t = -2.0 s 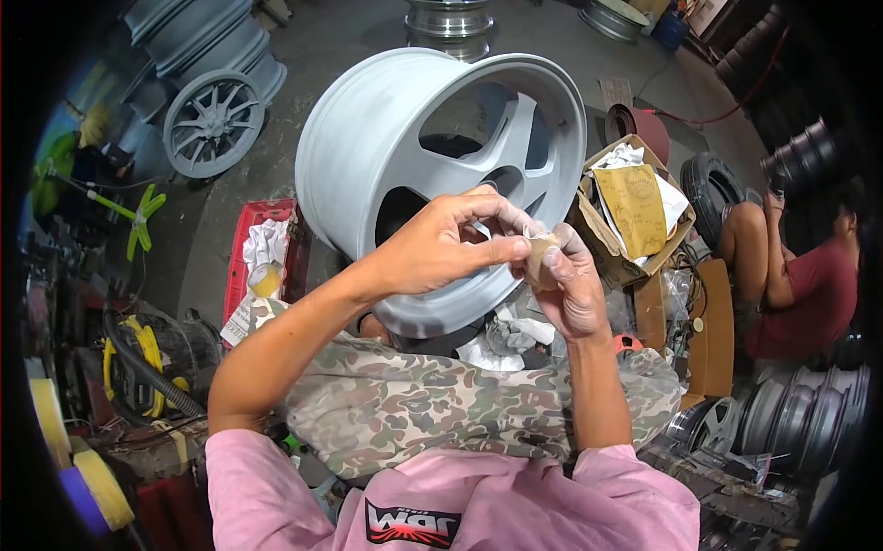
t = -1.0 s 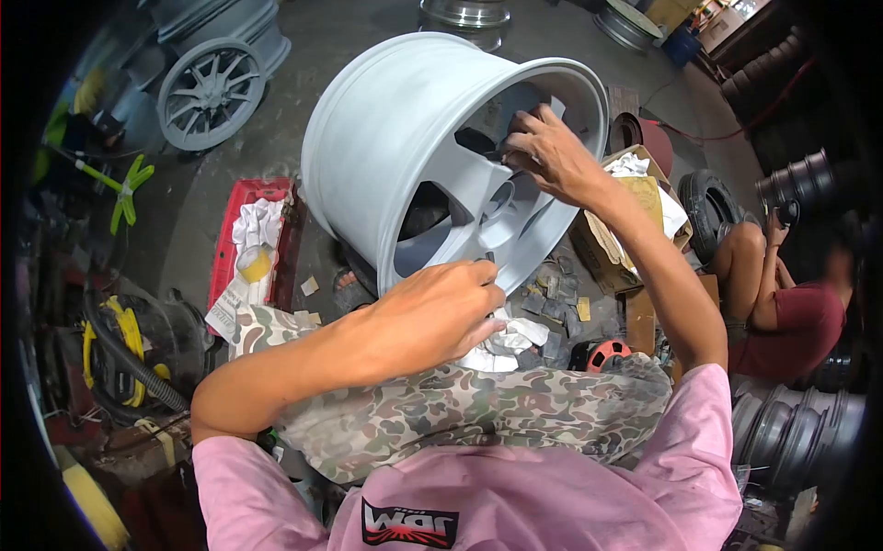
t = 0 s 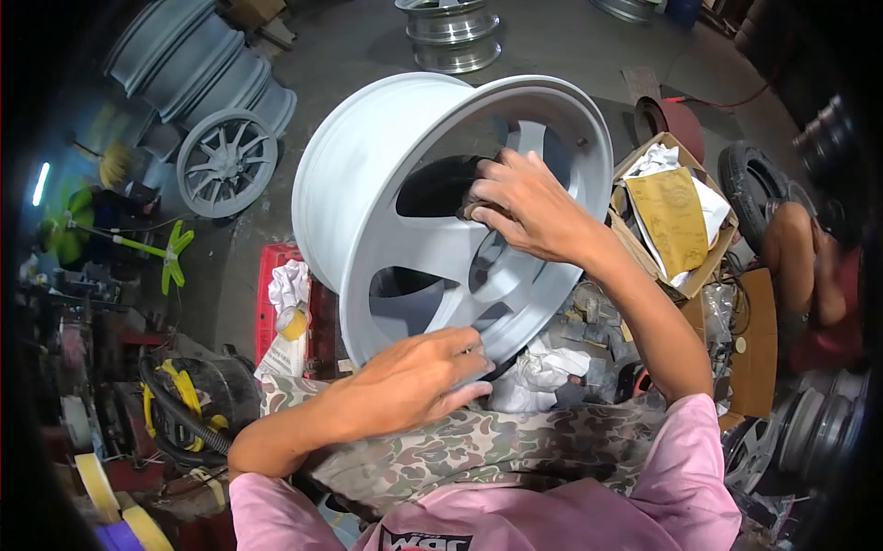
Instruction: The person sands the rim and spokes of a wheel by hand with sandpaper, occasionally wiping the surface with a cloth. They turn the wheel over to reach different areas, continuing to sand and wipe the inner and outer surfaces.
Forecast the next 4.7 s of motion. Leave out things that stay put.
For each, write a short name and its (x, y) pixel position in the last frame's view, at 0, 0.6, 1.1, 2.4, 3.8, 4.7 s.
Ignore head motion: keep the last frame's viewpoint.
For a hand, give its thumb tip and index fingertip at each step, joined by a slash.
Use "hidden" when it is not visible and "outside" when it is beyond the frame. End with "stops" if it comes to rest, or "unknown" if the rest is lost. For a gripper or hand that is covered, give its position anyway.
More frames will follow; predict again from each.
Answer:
gray five-spoke wheel: (448, 220) (451, 212) (423, 230) (331, 269) (321, 324) (319, 327)
small folded piece of sandpaper: (472, 209) (442, 211) (478, 208) (507, 189) (463, 297) (462, 295)
left hand: (481, 391)/(478, 368) (486, 393)/(486, 368) (484, 403)/(489, 378) (444, 420)/(438, 405) (269, 260)/(276, 259) (263, 266)/(269, 262)
right hand: (483, 213)/(480, 210) (438, 216)/(446, 210) (488, 203)/(481, 201) (493, 181)/(512, 188) (444, 296)/(461, 305) (448, 289)/(462, 298)

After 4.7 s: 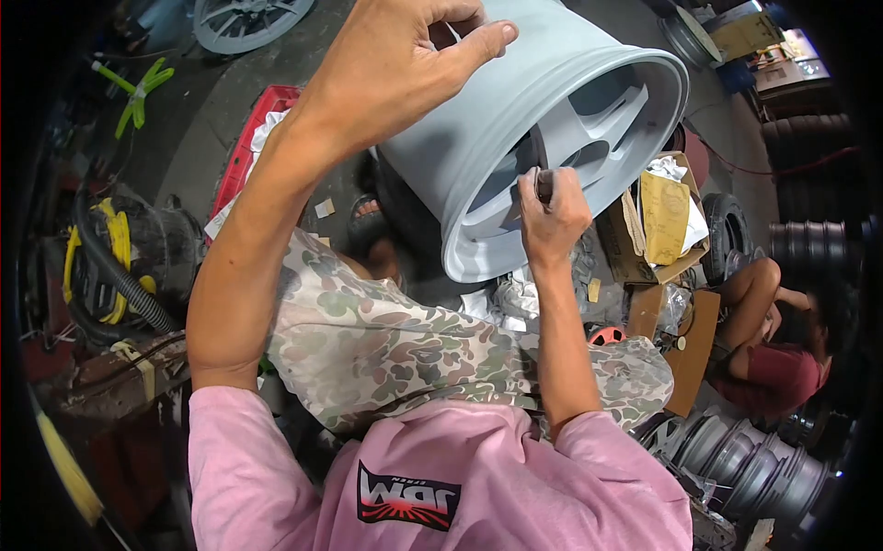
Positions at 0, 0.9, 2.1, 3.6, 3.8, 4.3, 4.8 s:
gray five-spoke wheel: (527, 127) (536, 135) (545, 158) (569, 154) (570, 159) stops
small folded piece of sandpaper: (544, 186) (556, 204) (534, 272) (567, 213) (564, 220) (565, 205) (570, 204)
left hand: (511, 28)/(485, 33) (509, 45)/(478, 56) (657, 131)/(618, 121) (585, 85)/(530, 101) (575, 83)/(520, 100) (586, 93)/(530, 108) (580, 85)/(523, 100)
right hand: (529, 176)/(544, 189) (544, 193)/(556, 203) (541, 244)/(537, 255) (557, 206)/(561, 217) (559, 206)/(566, 211) (558, 195)/(570, 201) (560, 197)/(573, 202)

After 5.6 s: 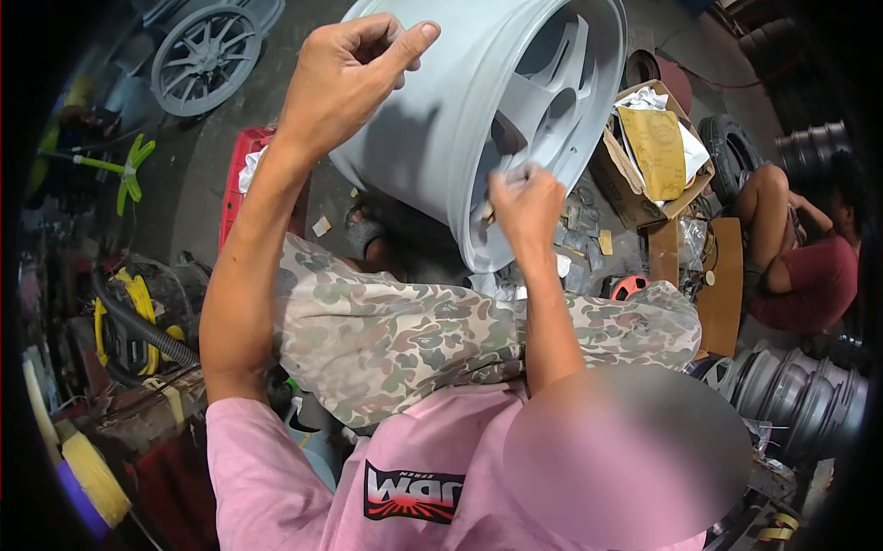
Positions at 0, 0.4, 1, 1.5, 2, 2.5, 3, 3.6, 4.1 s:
gray five-spoke wheel: (476, 107) (473, 112) (474, 109) (511, 103) (507, 105) (496, 111) (483, 110) (480, 113) (476, 118)
small folded piece of sandpaper: (491, 207) (582, 186) (542, 207) (555, 196) (576, 195) (505, 209) (511, 194) (479, 183) (524, 232)
left hand: (437, 36)/(403, 72) (453, 207)/(409, 214) (481, 197)/(435, 219) (488, 99)/(447, 124) (496, 101)/(455, 125) (498, 103)/(454, 122) (497, 102)/(453, 121) (496, 98)/(452, 119) (490, 98)/(448, 120)
right hand: (500, 173)/(510, 184) (590, 166)/(588, 171) (551, 188)/(542, 192) (546, 199)/(554, 192) (556, 192)/(559, 198) (492, 198)/(507, 206) (497, 190)/(506, 199) (487, 188)/(494, 190) (529, 215)/(530, 220)

